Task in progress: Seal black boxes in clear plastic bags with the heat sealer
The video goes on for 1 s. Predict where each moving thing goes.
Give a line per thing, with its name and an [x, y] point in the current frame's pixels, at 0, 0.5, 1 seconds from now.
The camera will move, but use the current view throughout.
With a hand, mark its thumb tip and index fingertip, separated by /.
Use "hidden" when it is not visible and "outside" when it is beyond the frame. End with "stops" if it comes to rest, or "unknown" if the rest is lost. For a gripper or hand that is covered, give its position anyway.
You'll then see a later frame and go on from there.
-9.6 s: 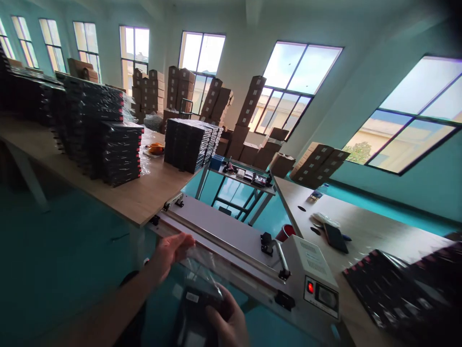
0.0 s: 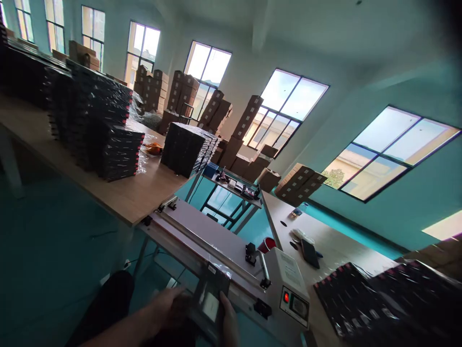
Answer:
right hand: [219, 291]/[212, 293] [222, 288]/[214, 298] [228, 286]/[227, 289]

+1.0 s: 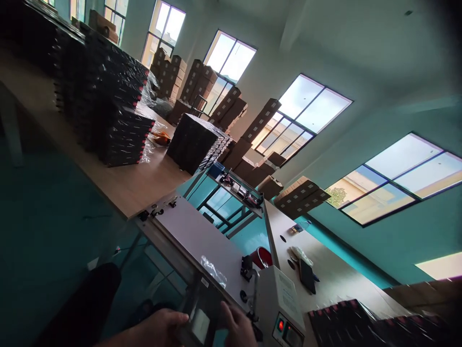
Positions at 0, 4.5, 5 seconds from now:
black box in clear plastic bag: [136, 114] [165, 313] [169, 325]
left hand: [191, 313]/[194, 321] [176, 283]/[172, 287] [184, 287]/[181, 298]

